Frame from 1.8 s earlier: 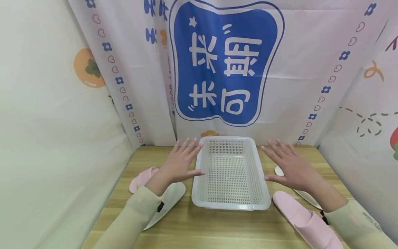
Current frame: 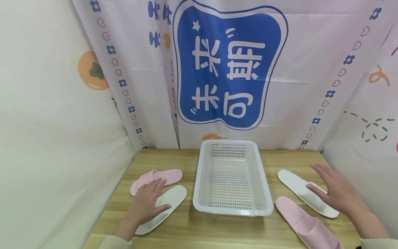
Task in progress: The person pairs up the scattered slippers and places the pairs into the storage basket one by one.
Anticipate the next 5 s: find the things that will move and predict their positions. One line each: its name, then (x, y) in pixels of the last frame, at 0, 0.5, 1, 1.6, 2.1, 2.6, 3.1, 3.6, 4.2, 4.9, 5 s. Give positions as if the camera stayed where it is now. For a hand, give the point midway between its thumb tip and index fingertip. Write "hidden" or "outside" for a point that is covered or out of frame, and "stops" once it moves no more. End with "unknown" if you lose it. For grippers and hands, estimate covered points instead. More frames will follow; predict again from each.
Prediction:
white slipper: (162, 210) (162, 210) (162, 210) (162, 207) (161, 206) (161, 206) (162, 206) (162, 206) (163, 206) (163, 201) (163, 199)
white slipper: (307, 193) (307, 193) (307, 193) (306, 192) (305, 191) (305, 191) (306, 191) (306, 190) (307, 190) (309, 185) (310, 185)
left hand: (163, 192) (156, 200) (154, 205) (153, 208) (152, 210) (152, 210) (152, 210) (152, 208) (152, 209) (150, 204) (150, 204)
right hand: (303, 176) (306, 179) (306, 181) (305, 189) (303, 193) (303, 193) (303, 193) (303, 193) (305, 192) (308, 189) (309, 188)

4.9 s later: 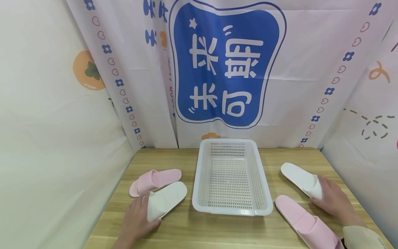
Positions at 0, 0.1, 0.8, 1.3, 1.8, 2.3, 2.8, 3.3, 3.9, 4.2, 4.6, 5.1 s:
white slipper: (161, 203) (161, 201) (159, 194) (159, 186) (161, 180) (166, 176) (173, 172) (181, 171) (188, 170) (192, 170) (196, 168) (200, 168)
white slipper: (309, 185) (310, 184) (312, 180) (315, 174) (316, 170) (315, 167) (313, 165) (307, 163) (300, 162) (296, 162) (290, 162) (284, 162)
left hand: (149, 205) (149, 205) (146, 197) (146, 189) (148, 182) (153, 178) (161, 174) (168, 172) (177, 170) (180, 170) (184, 169) (187, 168)
right hand: (308, 187) (309, 187) (312, 184) (316, 178) (318, 175) (319, 172) (316, 170) (311, 167) (303, 166) (300, 166) (295, 166) (291, 166)

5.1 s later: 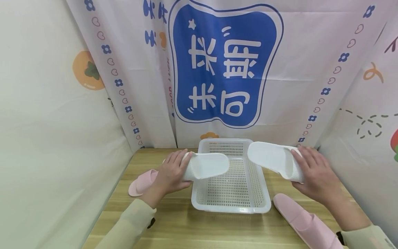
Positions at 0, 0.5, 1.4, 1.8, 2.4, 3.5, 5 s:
white slipper: (199, 167) (202, 166) (209, 167) (212, 168) (216, 168) (217, 170) (223, 170)
white slipper: (281, 160) (276, 163) (267, 167) (264, 168) (260, 170) (251, 171) (245, 173)
left hand: (187, 167) (191, 167) (197, 168) (199, 168) (204, 169) (209, 169) (215, 171)
right hand: (288, 164) (282, 167) (274, 172) (271, 173) (267, 175) (258, 176) (248, 177)

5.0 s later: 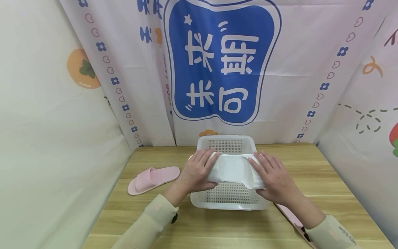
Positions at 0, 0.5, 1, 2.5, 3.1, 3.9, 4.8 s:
white slipper: (221, 168) (223, 168) (223, 168) (225, 171) (226, 172) (224, 172) (224, 177)
white slipper: (244, 171) (243, 171) (242, 171) (238, 172) (238, 173) (239, 173) (239, 180)
left hand: (213, 169) (214, 169) (216, 168) (221, 170) (222, 170) (221, 171) (221, 175)
right hand: (246, 174) (245, 174) (243, 174) (235, 174) (233, 175) (235, 176) (235, 186)

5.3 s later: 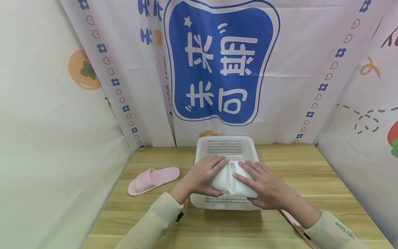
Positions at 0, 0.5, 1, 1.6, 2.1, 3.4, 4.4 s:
white slipper: (223, 178) (223, 179) (223, 178) (222, 178) (223, 175) (231, 157) (233, 150)
white slipper: (238, 181) (238, 181) (238, 181) (237, 181) (239, 180) (245, 167) (244, 163)
left hand: (221, 177) (221, 177) (220, 177) (219, 176) (219, 175) (199, 176) (192, 181)
right hand: (235, 187) (235, 188) (235, 188) (234, 188) (235, 186) (242, 172) (238, 164)

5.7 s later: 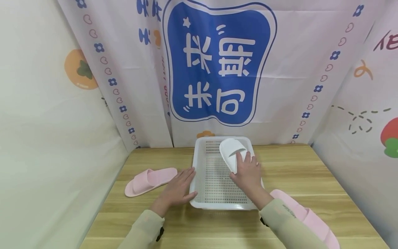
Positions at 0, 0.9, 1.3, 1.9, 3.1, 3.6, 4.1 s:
white slipper: (233, 151) (235, 156) (234, 155) (234, 158) (232, 163) stops
white slipper: (238, 163) (239, 165) (237, 165) (238, 167) (238, 173) stops
right hand: (229, 163) (227, 164) (225, 165) (226, 167) (226, 172) stops

